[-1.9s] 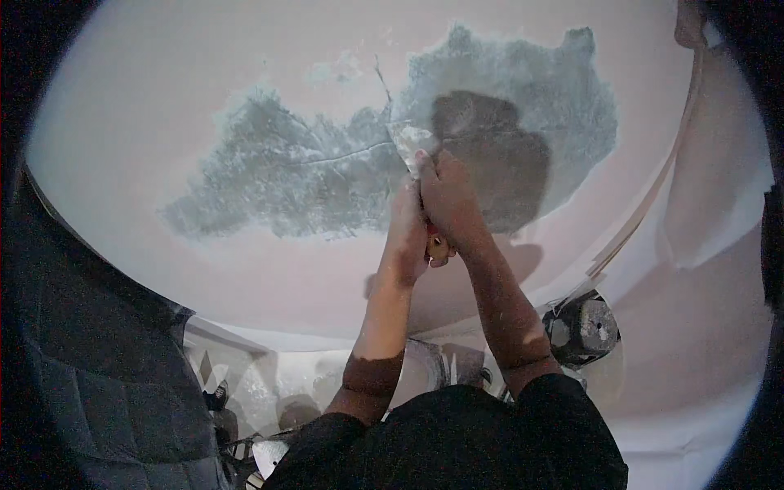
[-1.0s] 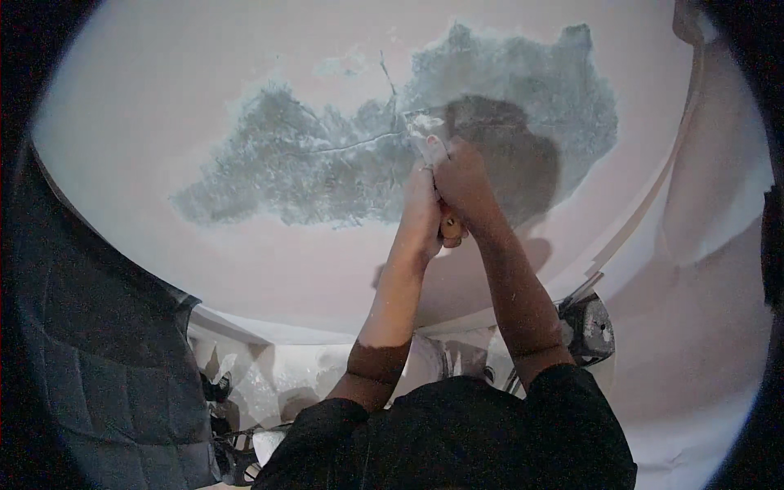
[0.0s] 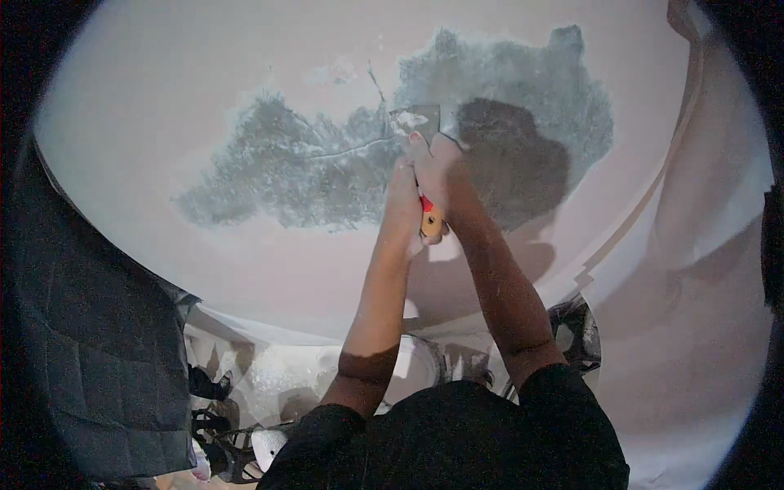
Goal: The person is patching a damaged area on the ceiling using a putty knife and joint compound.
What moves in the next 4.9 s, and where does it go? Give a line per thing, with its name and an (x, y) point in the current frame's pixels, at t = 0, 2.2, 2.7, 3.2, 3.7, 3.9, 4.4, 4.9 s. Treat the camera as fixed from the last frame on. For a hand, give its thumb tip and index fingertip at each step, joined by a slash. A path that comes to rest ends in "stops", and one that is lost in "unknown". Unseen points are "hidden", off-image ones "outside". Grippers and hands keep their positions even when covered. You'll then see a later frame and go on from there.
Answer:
putty knife with orange handle: (421, 165) (396, 165) (391, 189) (351, 253) (316, 333) (307, 338) (299, 311) (223, 232)
left hand: (409, 163)/(427, 166) (371, 168)/(396, 173) (374, 184)/(397, 191) (333, 265)/(350, 263) (261, 304)/(262, 305) (228, 291)/(230, 295) (291, 335)/(298, 332) (221, 237)/(236, 245)
right hand: (414, 137)/(421, 147) (383, 146)/(388, 154) (379, 162)/(385, 165) (338, 255)/(337, 252) (320, 348)/(329, 352) (311, 350)/(324, 352) (303, 330)/(310, 320) (227, 262)/(225, 235)

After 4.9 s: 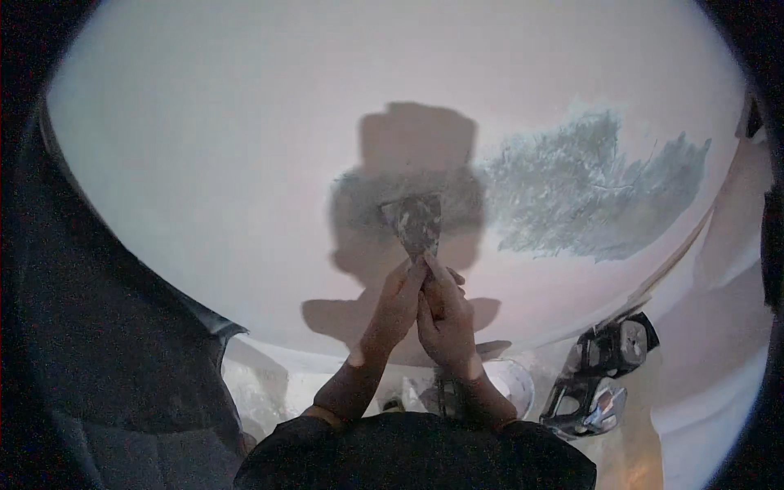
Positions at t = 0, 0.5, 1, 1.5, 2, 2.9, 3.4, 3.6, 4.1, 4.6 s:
putty knife with orange handle: (421, 251) (422, 245) (420, 236) (422, 234) (419, 227) (402, 235) (397, 237) (391, 232) (407, 258) (407, 245)
left hand: (423, 260)/(447, 272) (417, 246)/(441, 264) (424, 245)/(442, 254) (423, 236)/(446, 254) (420, 231)/(447, 251) (398, 236)/(424, 257) (393, 236)/(419, 255) (386, 229)/(414, 250) (407, 256)/(424, 277) (406, 249)/(417, 261)
right hand: (421, 297)/(430, 257) (422, 291)/(432, 240) (424, 282)/(433, 232) (426, 281)/(435, 230) (425, 272)/(432, 220) (406, 281)/(411, 229) (399, 282)/(407, 229) (395, 276)/(402, 225) (406, 300)/(418, 258) (405, 287)/(418, 242)

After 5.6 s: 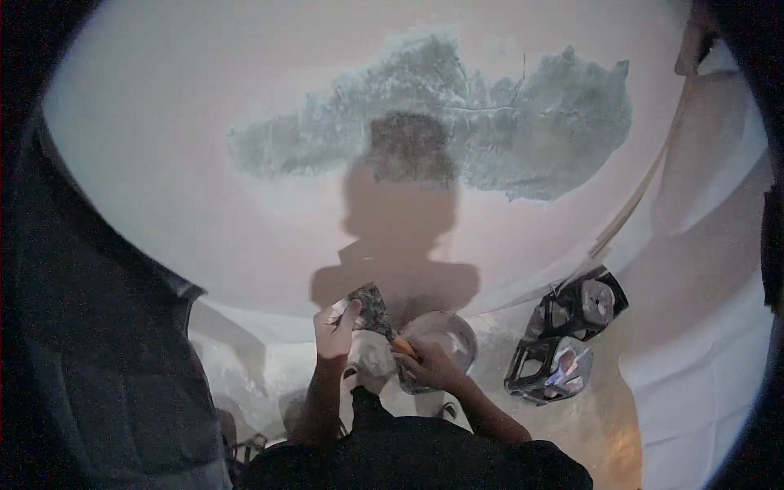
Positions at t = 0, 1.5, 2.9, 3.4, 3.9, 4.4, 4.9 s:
putty knife with orange handle: (386, 328) (581, 369) (576, 381) (568, 388) (565, 378) (565, 378) hidden
small piece of sandpaper: hidden hidden (562, 356) (563, 360) (541, 393) (526, 408) (597, 208)
left hand: (355, 304)/(358, 300) (562, 370)/(560, 374) (563, 374)/(562, 367) (560, 370)/(563, 356) (546, 398)/(546, 390) (516, 374)/(513, 367) (591, 230)/(584, 212)
right hand: (399, 357)/(397, 344) (566, 396)/(559, 388) (561, 383)/(553, 388) (553, 386)/(542, 395) (542, 407)/(543, 408) (534, 390)/(529, 384) (586, 217)/(584, 210)

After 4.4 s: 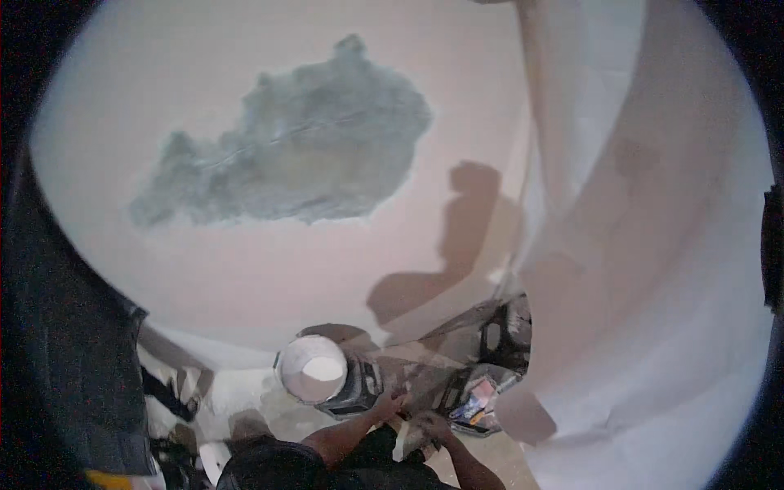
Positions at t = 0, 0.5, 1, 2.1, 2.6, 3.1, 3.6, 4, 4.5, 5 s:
small piece of sandpaper: (410, 439) (368, 210) (378, 115) (383, 102) (387, 105) (423, 165) (415, 165) (380, 223) (390, 177) (404, 118)
left hand: (402, 402)/(400, 394) (354, 234)/(354, 218) (318, 128)/(319, 98) (312, 132)/(314, 106) (309, 129)/(312, 104) (313, 130)/(317, 103) (308, 131)/(313, 105) (309, 133)/(311, 109) (313, 131)/(318, 107) (316, 131)/(320, 105)
right hand: (415, 420)/(415, 414) (349, 222)/(358, 216) (373, 129)/(378, 117) (369, 112)/(372, 89) (370, 122)/(378, 90) (413, 154)/(429, 129) (398, 180)/(413, 155) (365, 234)/(375, 212) (351, 207)/(351, 182) (374, 137)/(387, 114)

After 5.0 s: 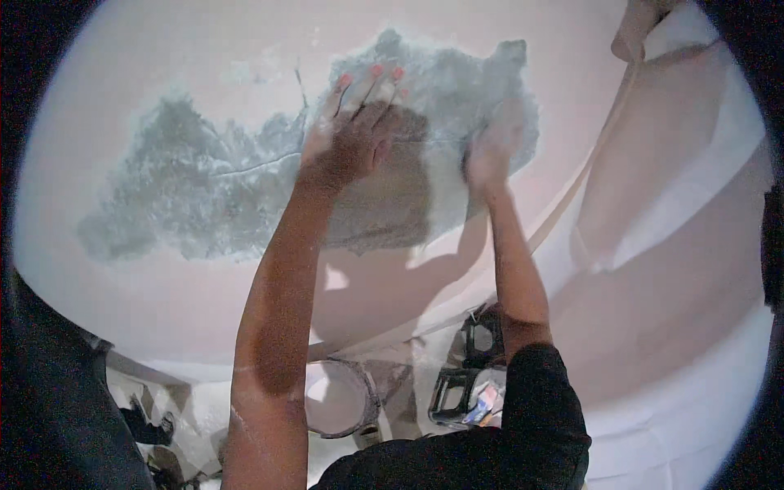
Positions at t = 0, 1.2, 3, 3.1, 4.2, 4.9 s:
small piece of sandpaper: (494, 137) (463, 120) hidden hidden (297, 204) (352, 136)
left hand: (384, 130)/(404, 92) (384, 129)/(399, 92) (185, 166)/(166, 133) (175, 173)/(153, 141) (192, 158)/(175, 127) (189, 164)/(174, 130)
right hand: (446, 150)/(467, 121) (448, 138)/(455, 117) (368, 122)/(398, 94) (331, 139)/(365, 102) (299, 214)/(314, 174) (320, 173)/(348, 128)

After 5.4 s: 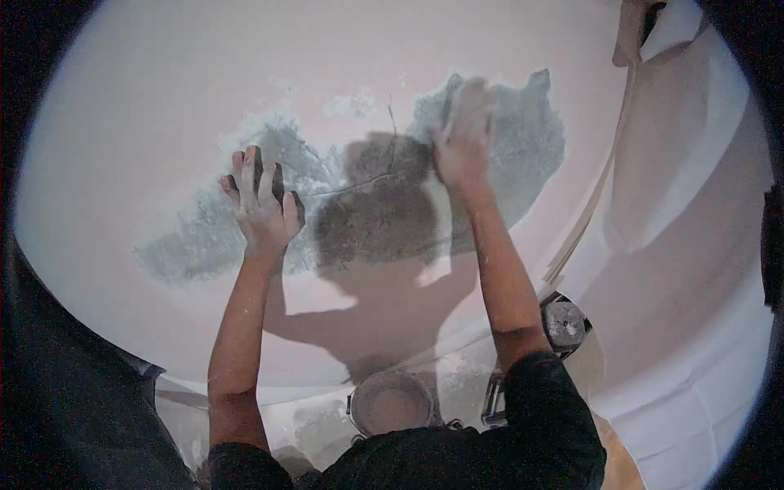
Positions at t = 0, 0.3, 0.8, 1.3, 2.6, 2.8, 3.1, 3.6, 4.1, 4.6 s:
small piece of sandpaper: (461, 108) (347, 234) (350, 230) (383, 192) (368, 246) (348, 247) (316, 248) (254, 249) (318, 128) hidden
left hand: (287, 190)/(270, 159) (282, 189)/(268, 159) (291, 198)/(278, 168) (203, 276)/(185, 257) (208, 300)/(186, 276) (212, 299)/(190, 274) (210, 303)/(186, 276) (205, 305)/(183, 276) (199, 299)/(180, 276) (170, 314)/(171, 289)
right hand: (390, 173)/(399, 140) (343, 260)/(341, 223) (335, 259)/(348, 215) (328, 207)/(382, 181) (390, 242)/(398, 234) (370, 237)/(378, 227) (349, 226)/(353, 216) (274, 248)/(257, 224) (273, 183)/(280, 156) (223, 248)/(235, 236)

